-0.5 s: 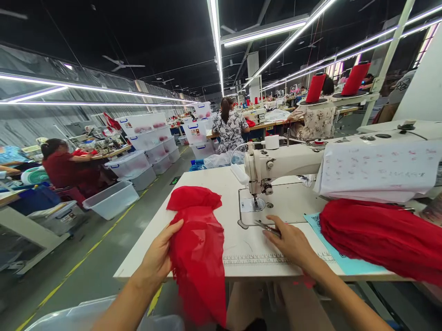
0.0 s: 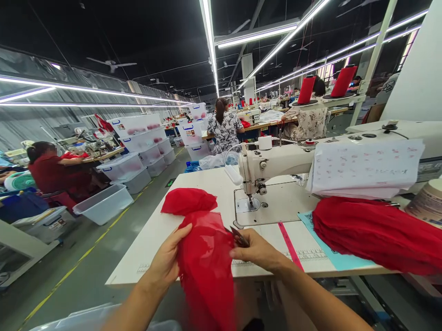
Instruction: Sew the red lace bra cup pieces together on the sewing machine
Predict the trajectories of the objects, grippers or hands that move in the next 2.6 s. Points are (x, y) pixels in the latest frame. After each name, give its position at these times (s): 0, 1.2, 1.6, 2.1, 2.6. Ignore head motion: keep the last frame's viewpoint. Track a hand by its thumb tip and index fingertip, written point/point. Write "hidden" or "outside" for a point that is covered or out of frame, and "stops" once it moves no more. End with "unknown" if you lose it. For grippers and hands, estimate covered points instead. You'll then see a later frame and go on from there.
sheer red fabric piece: (207, 267) (202, 266) (192, 269) hidden hidden
metal thread snips: (240, 237) (242, 232) (243, 240) (278, 208) (285, 209)
left hand: (194, 228)/(199, 221) (190, 227)/(195, 217) (182, 228)/(187, 217) unknown
right hand: (229, 255)/(235, 255) (233, 242)/(239, 248) (235, 243)/(237, 249) (281, 213)/(279, 205) (217, 294)/(221, 310)

